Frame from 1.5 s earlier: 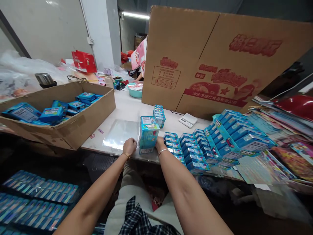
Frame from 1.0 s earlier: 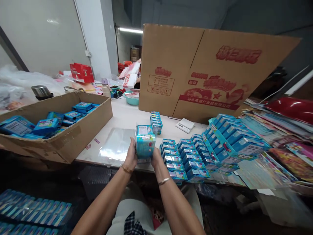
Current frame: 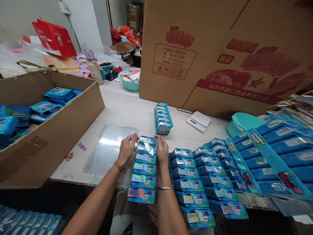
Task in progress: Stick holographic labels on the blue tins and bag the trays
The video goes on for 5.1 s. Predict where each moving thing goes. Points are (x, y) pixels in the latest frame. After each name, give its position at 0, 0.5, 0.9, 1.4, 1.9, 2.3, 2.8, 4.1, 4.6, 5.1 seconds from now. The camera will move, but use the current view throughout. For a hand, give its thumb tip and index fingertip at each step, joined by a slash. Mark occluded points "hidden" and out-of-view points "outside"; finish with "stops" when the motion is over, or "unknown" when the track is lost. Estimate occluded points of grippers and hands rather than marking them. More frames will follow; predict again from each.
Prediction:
tray of blue tins: (144, 169) (145, 169) (144, 167) (144, 167) (145, 168) (135, 127) (121, 107) (125, 110) stops
clear plastic bag: (142, 170) (143, 170) (142, 168) (142, 170) (143, 169) (135, 128) (121, 109) (125, 112) stops
clear plastic bag: hidden hidden hidden hidden hidden hidden hidden (179, 220) outside outside
left hand: (139, 135)/(139, 139) (143, 133)/(142, 130) (144, 131)/(142, 127) (129, 135)/(131, 132) (131, 167)/(138, 157) (117, 124)/(131, 117) (111, 98)/(120, 101) (142, 183)/(171, 176) outside/(203, 224) (199, 205)/(199, 194)
right hand: (158, 137)/(155, 137) (154, 134)/(154, 137) (154, 131)/(154, 137) (170, 143)/(165, 140) (162, 176)/(155, 162) (145, 133)/(147, 123) (126, 106)/(129, 104) outside outside outside

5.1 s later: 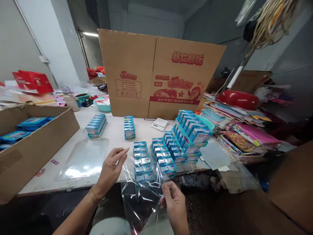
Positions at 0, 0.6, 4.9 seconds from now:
tray of blue tins: (142, 162) (142, 162) (136, 150)
clear plastic bag: (142, 193) (133, 212) (135, 148)
left hand: (126, 156)/(130, 153) (121, 158)/(125, 165) (128, 143)/(128, 147)

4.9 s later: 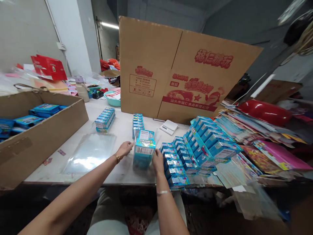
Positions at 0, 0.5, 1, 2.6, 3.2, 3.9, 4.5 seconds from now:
tray of blue tins: (144, 149) (141, 155) (138, 158) (119, 122) (118, 115) (115, 117) (115, 118)
clear plastic bag: (144, 148) (140, 164) (137, 166) (119, 122) (118, 116) (115, 118) (116, 119)
left hand: (137, 141)/(137, 144) (134, 146)/(136, 139) (135, 133)/(137, 138) (104, 117)/(116, 116) (109, 106)/(119, 110) (106, 160)/(106, 148) (104, 164)/(104, 151)

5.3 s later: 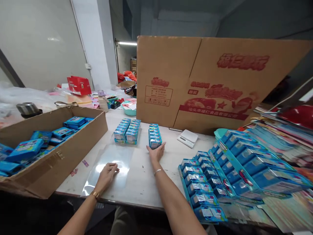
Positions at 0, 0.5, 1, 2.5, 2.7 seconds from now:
tray of blue tins: (155, 136) (158, 159) (165, 195) stops
clear plastic bag: (112, 168) (113, 168) (104, 159) outside outside
left hand: (118, 164)/(119, 169) (118, 163)/(116, 169) (109, 163)/(110, 167) (147, 181)/(146, 183) (172, 191)/(164, 189)
right hand: (149, 147)/(165, 144) (152, 175)/(173, 167) outside/(180, 205) outside outside/(222, 199)

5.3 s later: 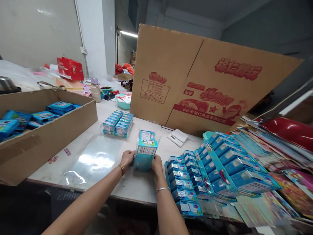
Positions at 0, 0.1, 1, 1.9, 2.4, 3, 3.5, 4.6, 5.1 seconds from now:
tray of blue tins: (146, 151) (146, 152) (141, 171) (141, 178) (140, 184) (141, 184) (132, 137) (114, 112) (114, 112)
clear plastic bag: (146, 149) (146, 151) (141, 181) (140, 179) (140, 184) (140, 185) (131, 136) (113, 113) (113, 113)
clear plastic bag: hidden hidden hidden hidden hidden hidden hidden (94, 157) (98, 164)
left hand: (137, 150)/(137, 151) (137, 151)/(136, 152) (132, 150)/(135, 146) (134, 147)/(133, 154) (136, 147)/(137, 149) (124, 178)/(126, 171) (118, 135)/(125, 131) unknown

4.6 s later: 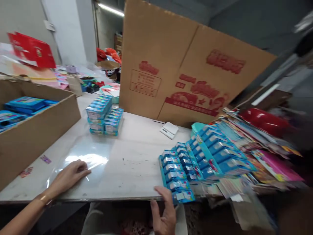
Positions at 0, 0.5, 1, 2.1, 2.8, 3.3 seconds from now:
clear plastic bag: (83, 163) (89, 171) (141, 179) (168, 223) outside outside
right hand: (155, 200)/(157, 189) (164, 191)/(191, 188) (154, 198)/(144, 185) (183, 234)/(184, 208) outside/(189, 216) (203, 211)/(195, 188)

